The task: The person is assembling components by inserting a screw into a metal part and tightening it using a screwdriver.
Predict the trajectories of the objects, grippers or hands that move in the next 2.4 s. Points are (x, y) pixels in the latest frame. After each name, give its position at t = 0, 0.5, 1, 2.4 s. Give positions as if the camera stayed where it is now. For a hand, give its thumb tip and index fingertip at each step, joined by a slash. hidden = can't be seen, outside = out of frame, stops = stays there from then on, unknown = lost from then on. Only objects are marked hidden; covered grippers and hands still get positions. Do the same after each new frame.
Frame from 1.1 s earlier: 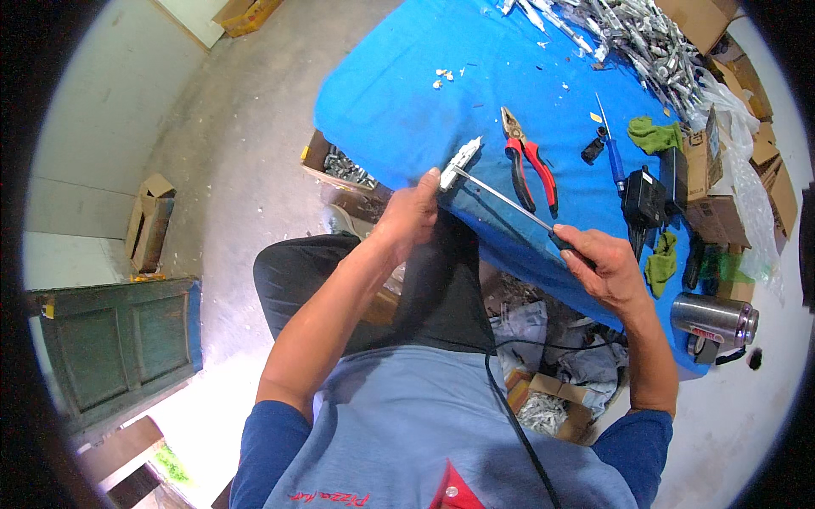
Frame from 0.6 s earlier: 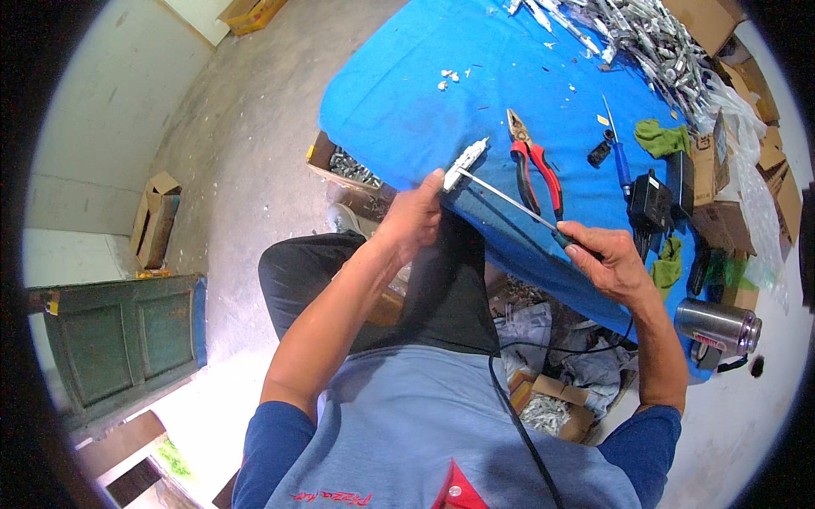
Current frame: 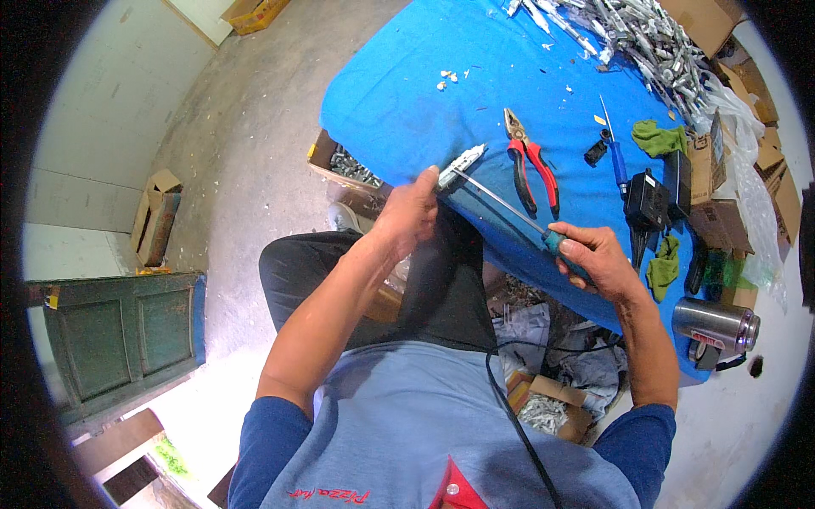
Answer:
white metal part: (460, 167) (465, 165) (465, 162) (453, 193)
long screwdriver with teal and black handle: (523, 216) (526, 219) (521, 215) (469, 154)
left hand: (436, 168)/(421, 200) (440, 172)/(426, 202) (443, 173)/(433, 204) (449, 211)/(452, 247)
right hand: (562, 245)/(549, 233) (565, 260)/(559, 235) (556, 256)/(552, 229) (455, 209)/(475, 201)

